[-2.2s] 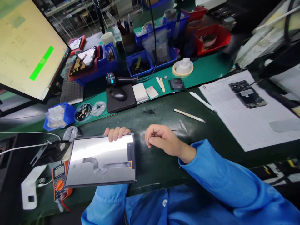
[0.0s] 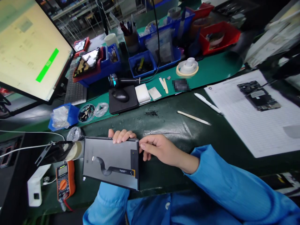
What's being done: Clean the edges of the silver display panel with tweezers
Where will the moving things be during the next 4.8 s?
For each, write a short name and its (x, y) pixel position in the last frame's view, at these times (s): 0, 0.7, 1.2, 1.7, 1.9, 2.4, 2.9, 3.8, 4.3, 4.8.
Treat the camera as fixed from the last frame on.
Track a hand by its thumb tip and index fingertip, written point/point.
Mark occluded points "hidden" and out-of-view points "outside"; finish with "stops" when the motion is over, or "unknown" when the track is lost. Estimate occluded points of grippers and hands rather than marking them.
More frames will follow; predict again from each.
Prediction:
silver display panel with black ribbon cable: (112, 162) (110, 164) (108, 171) (108, 173) (110, 173) (110, 172) (112, 170) (110, 176) (110, 171) (112, 166)
left hand: (110, 130)/(119, 144) (110, 130)/(119, 145) (109, 133)/(121, 147) (108, 135)/(122, 149) (110, 134)/(123, 148) (109, 135)/(122, 148) (110, 134)/(122, 147) (111, 136)/(127, 151) (107, 135)/(119, 147) (107, 135)/(120, 145)
right hand: (139, 146)/(139, 151) (140, 143)/(142, 147) (143, 144)/(143, 146) (146, 144)/(143, 146) (145, 142)/(143, 145) (147, 145)/(141, 144) (143, 139)/(145, 143) (148, 140)/(150, 142) (147, 142)/(146, 144) (148, 142)/(146, 144)

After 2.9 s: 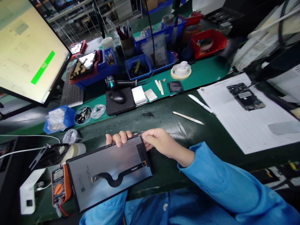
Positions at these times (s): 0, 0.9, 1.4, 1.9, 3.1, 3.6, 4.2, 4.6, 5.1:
silver display panel with black ribbon cable: (109, 171) (107, 177) (108, 172) (110, 167) (109, 165) (109, 163) (108, 167) (107, 171) (107, 170)
left hand: (107, 135)/(119, 148) (109, 137)/(125, 151) (104, 136)/(116, 148) (104, 136)/(117, 145) (106, 133)/(113, 146) (104, 133)/(113, 144) (106, 132)/(114, 146) stops
right hand: (140, 139)/(141, 143) (145, 141)/(147, 142) (144, 142)/(143, 144) (144, 143)/(143, 144) (140, 140)/(141, 144) (143, 133)/(144, 135) (138, 142)/(138, 148) (142, 145)/(142, 149) (140, 145)/(140, 148)

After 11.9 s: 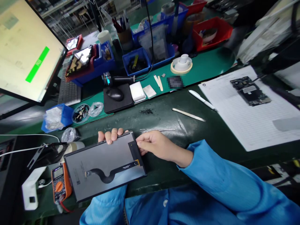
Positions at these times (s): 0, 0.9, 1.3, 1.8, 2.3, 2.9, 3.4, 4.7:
silver display panel with black ribbon cable: (105, 166) (102, 173) (104, 165) (104, 164) (100, 170) (101, 176) (102, 168) (102, 169)
right hand: (136, 145)/(133, 147) (143, 143)/(142, 144) (146, 128)/(147, 135) (134, 144)/(134, 149) (139, 145)/(139, 146) (144, 144)/(143, 144) (154, 127)/(154, 133) (137, 144)/(135, 147)

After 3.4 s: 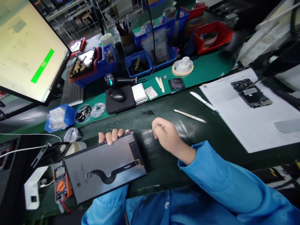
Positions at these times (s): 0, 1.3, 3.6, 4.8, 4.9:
silver display panel with black ribbon cable: (105, 167) (105, 169) (112, 162) (107, 168) (108, 168)
left hand: (100, 134)/(111, 147) (102, 134)/(114, 147) (105, 132)/(116, 143) (105, 134)/(119, 145) (105, 133)/(117, 146)
right hand: (155, 127)/(155, 134) (139, 144)/(137, 147) (140, 145)/(139, 149) (147, 144)/(146, 146) (147, 144)/(146, 146)

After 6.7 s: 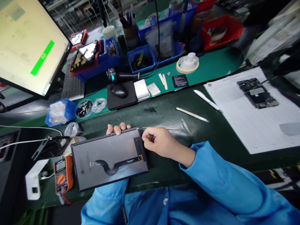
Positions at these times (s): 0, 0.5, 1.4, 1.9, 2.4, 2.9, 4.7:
thin metal tweezers: (160, 128) (160, 128) (160, 128) (160, 128) (160, 128) (160, 128) (153, 130)
right hand: (145, 141)/(144, 143) (162, 115)/(166, 124) (142, 141)/(142, 147) (142, 143)/(142, 149) (141, 146)/(139, 149) (142, 146)/(138, 148) (151, 132)/(151, 132)

